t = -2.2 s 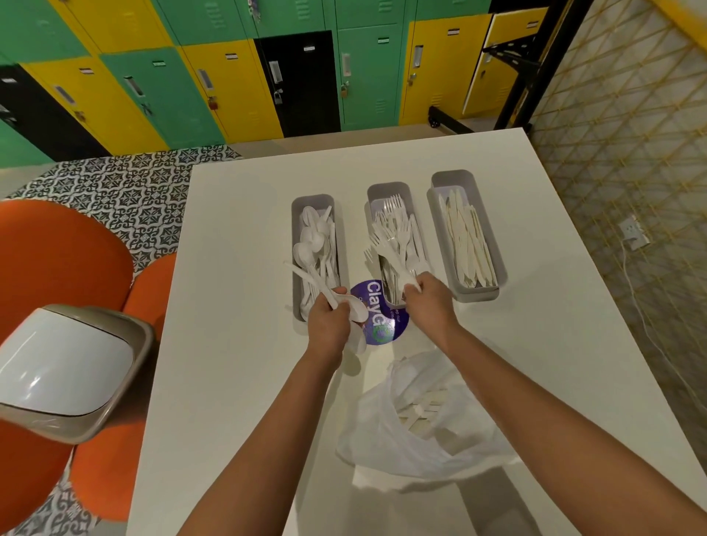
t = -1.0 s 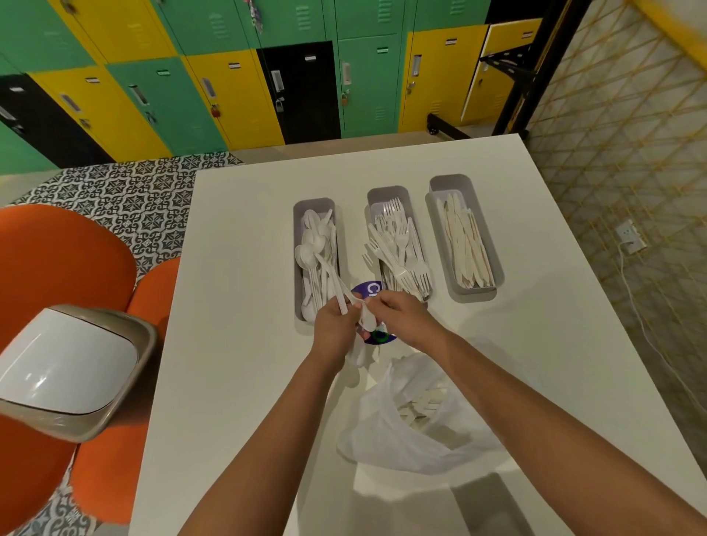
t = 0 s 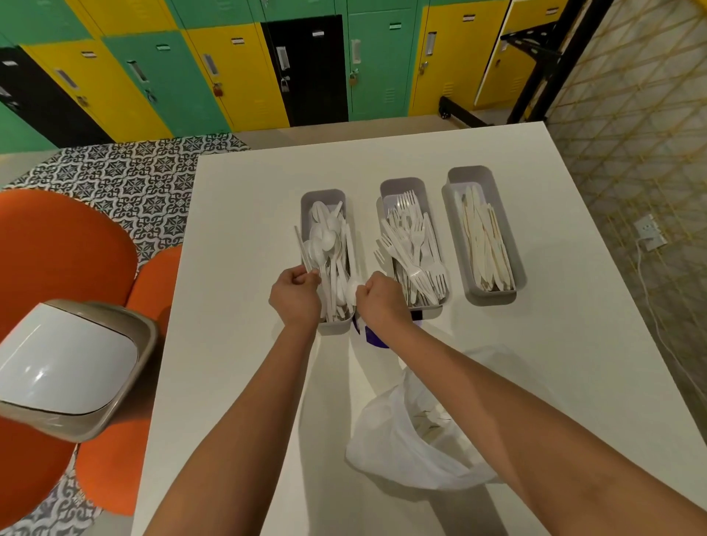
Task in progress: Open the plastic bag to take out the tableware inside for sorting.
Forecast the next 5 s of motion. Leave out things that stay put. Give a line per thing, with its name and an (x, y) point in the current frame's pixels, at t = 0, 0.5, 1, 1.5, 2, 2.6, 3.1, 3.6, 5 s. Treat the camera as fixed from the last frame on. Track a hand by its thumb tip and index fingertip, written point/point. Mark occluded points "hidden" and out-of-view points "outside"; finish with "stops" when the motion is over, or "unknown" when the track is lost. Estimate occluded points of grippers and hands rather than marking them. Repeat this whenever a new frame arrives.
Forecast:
white plastic bag: (420, 437) (420, 437) (420, 437) (420, 437) (420, 437) (445, 441) (450, 464) (451, 455) (433, 469)
white plastic spoon: (352, 271) (346, 266) (352, 261) (340, 267) (341, 290) hidden hidden hidden hidden
white plastic spoon: (309, 265) (315, 276) (315, 281) (314, 282) (314, 282) (314, 282) (314, 282) (314, 282) hidden
bunch of white plastic cutlery: hidden hidden hidden hidden hidden hidden hidden (439, 466) (405, 380)
left hand: (312, 273)/(309, 271) (306, 284)/(300, 269) (306, 299)/(303, 281) (304, 306)/(300, 290) (382, 333)/(394, 320) (404, 439)/(406, 412) (418, 449)/(428, 412) (408, 468)/(413, 461) (414, 355)/(431, 361)
right hand: (367, 284)/(366, 294) (347, 282)/(355, 275) (363, 278)/(362, 274) (327, 301)/(337, 292) (421, 306)/(422, 305) (465, 476)/(461, 399) (460, 497)/(453, 413) (462, 489)/(464, 419) (428, 398)/(418, 388)

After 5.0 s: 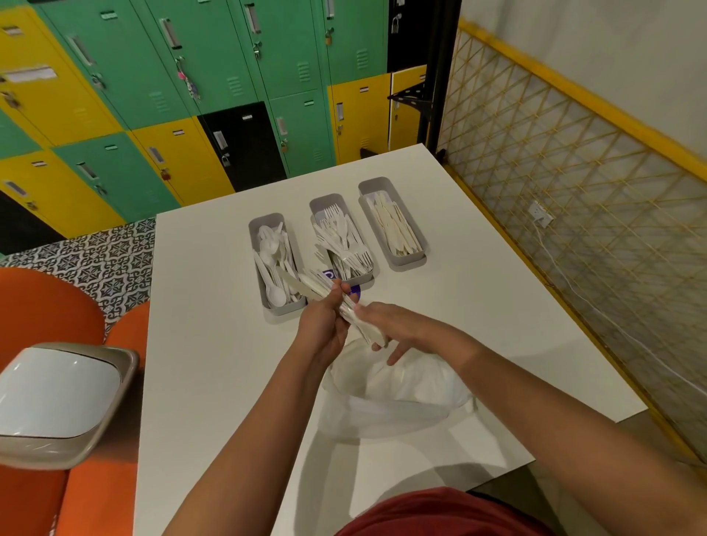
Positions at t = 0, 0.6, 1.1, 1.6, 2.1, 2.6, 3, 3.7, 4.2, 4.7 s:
bunch of white plastic cutlery: (337, 304) (339, 285) (341, 292) (333, 295) (286, 297) (255, 296) (247, 296) (250, 288) (250, 284) (245, 282)
white plastic spoon: hidden hidden hidden hidden (336, 288) (291, 261) (284, 267) (285, 267) (285, 267) hidden
white plastic spoon: hidden hidden hidden hidden hidden hidden hidden (275, 292) (277, 291) (280, 278)
left hand: (341, 286)/(350, 283) (359, 293)/(364, 280) (357, 295)/(361, 286) (346, 302)/(354, 294) (304, 306)/(309, 295) (277, 304)/(279, 301) (271, 298)/(276, 294) (266, 289)/(275, 287) (269, 289)/(275, 287) (259, 286)/(260, 286)
right hand: (351, 304)/(352, 314) (352, 308)/(351, 294) (368, 301)/(361, 314) (367, 306)/(367, 312) (336, 298)/(338, 295) (296, 276)/(301, 275) (281, 279)/(295, 272) (286, 309)/(285, 305) (286, 303)/(283, 301) (287, 287)/(286, 286)

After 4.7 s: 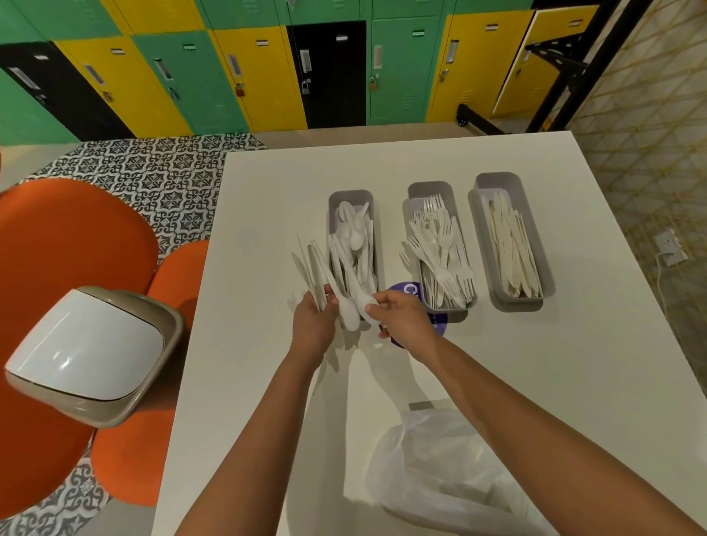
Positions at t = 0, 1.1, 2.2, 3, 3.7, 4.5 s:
bunch of white plastic cutlery: (316, 282) (322, 255) (314, 274) (333, 273) (385, 277) (384, 269)
white plastic spoon: (360, 293) (359, 270) hidden hidden hidden hidden
white plastic fork: hidden hidden hidden (405, 305) (456, 244) (451, 239)
left hand: (331, 294)/(331, 289) (334, 275)/(340, 274) (326, 284)/(334, 286) (348, 293)/(360, 288) (384, 302)/(395, 300) (379, 295)/(396, 291)
right hand: (366, 307)/(365, 303) (355, 286)/(354, 279) (357, 294)/(367, 292) (408, 299)/(414, 312) (456, 248)/(467, 265) (452, 238)/(455, 234)

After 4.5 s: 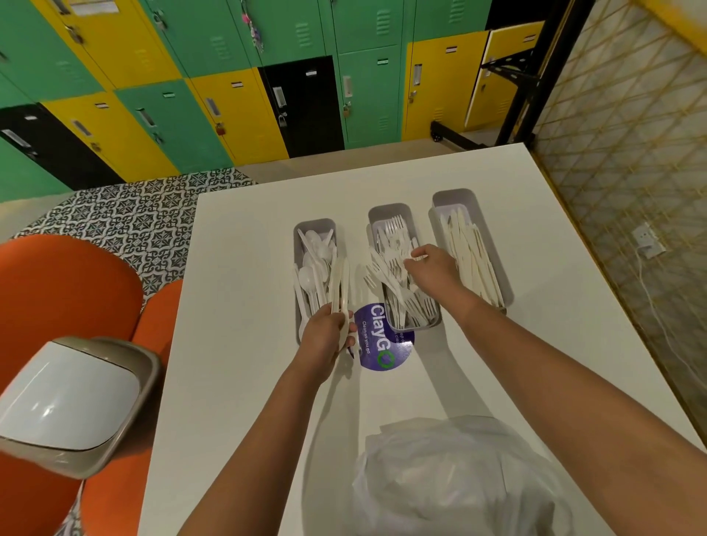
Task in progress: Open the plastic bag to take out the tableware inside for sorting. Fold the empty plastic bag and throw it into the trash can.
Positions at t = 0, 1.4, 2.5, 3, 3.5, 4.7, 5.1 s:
white plastic bag: (458, 481) (458, 481) (458, 481) (458, 481) (431, 464) (414, 459) (425, 471)
bunch of white plastic cutlery: (340, 296) (420, 287) hidden hidden hidden hidden hidden
left hand: (338, 322)/(354, 316) (406, 319)/(425, 313) (464, 299)/(462, 291) (439, 470)/(464, 481) (409, 520)/(409, 458) (345, 434)/(347, 431) (366, 484)/(388, 436)
right hand: (407, 259)/(411, 254) (486, 300)/(481, 306) (505, 301)/(506, 308) (464, 425)/(493, 451) (445, 514)/(448, 446) (455, 444)/(452, 471) (451, 428)/(461, 396)

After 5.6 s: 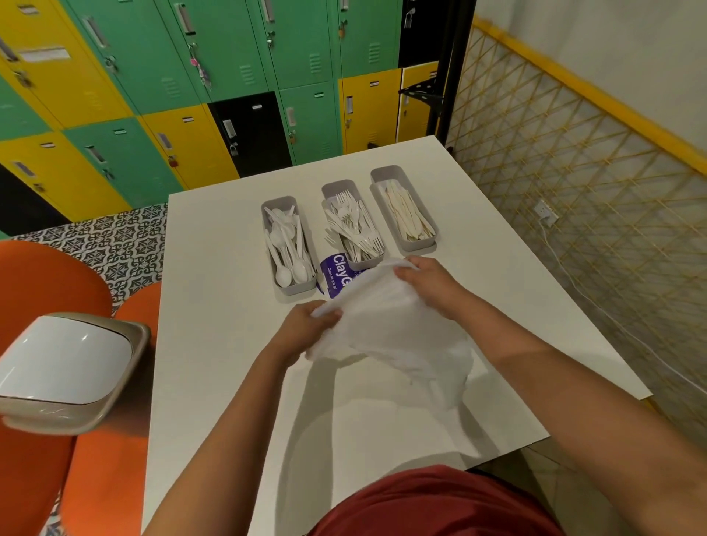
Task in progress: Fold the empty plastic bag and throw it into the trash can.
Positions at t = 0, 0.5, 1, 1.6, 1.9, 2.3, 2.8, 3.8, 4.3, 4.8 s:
white plastic bag: (395, 326) (403, 330) (413, 335) (400, 332) (398, 326) (414, 325) (411, 341) (409, 353) (410, 345) (419, 325)
left hand: (340, 313)/(340, 318) (372, 330)/(350, 324) (358, 370)/(362, 375) (345, 373)/(352, 376) (420, 361)/(421, 365) (381, 402)/(381, 398) (394, 348)/(386, 324) (363, 347)/(351, 331) (408, 396)/(416, 372) (364, 357)/(379, 348)
right hand: (394, 267)/(388, 270) (443, 276)/(437, 281) (468, 289)/(459, 293) (482, 334)/(488, 315) (452, 340)/(449, 340) (481, 320)/(478, 331) (450, 332)/(439, 314) (439, 332)/(448, 303) (466, 334)/(438, 320) (470, 334)/(461, 310)

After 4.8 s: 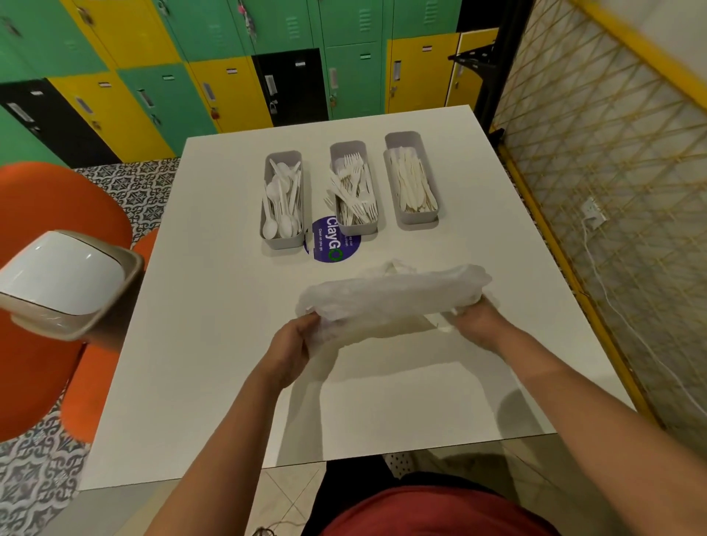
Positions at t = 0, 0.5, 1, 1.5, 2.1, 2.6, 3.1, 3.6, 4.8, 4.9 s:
white plastic bag: (392, 298) (365, 304) (357, 316) (368, 309) (360, 318) (368, 311) (368, 312) (387, 311) (402, 313) (403, 313)
left hand: (321, 318)/(339, 312) (303, 328)/(304, 348) (302, 336)/(278, 318) (358, 330)/(346, 297) (319, 331)/(310, 306) (307, 319)/(314, 316) (359, 326)/(344, 290) (370, 325)/(366, 325) (378, 290)/(368, 286) (396, 302)/(393, 281)
right hand: (443, 316)/(441, 291) (404, 297)/(412, 285) (389, 306)/(387, 281) (360, 326)/(357, 296) (380, 311)/(386, 281) (361, 330)/(357, 329) (376, 324)/(362, 306) (372, 344)/(377, 317) (414, 333)/(413, 299) (413, 333)/(414, 298)

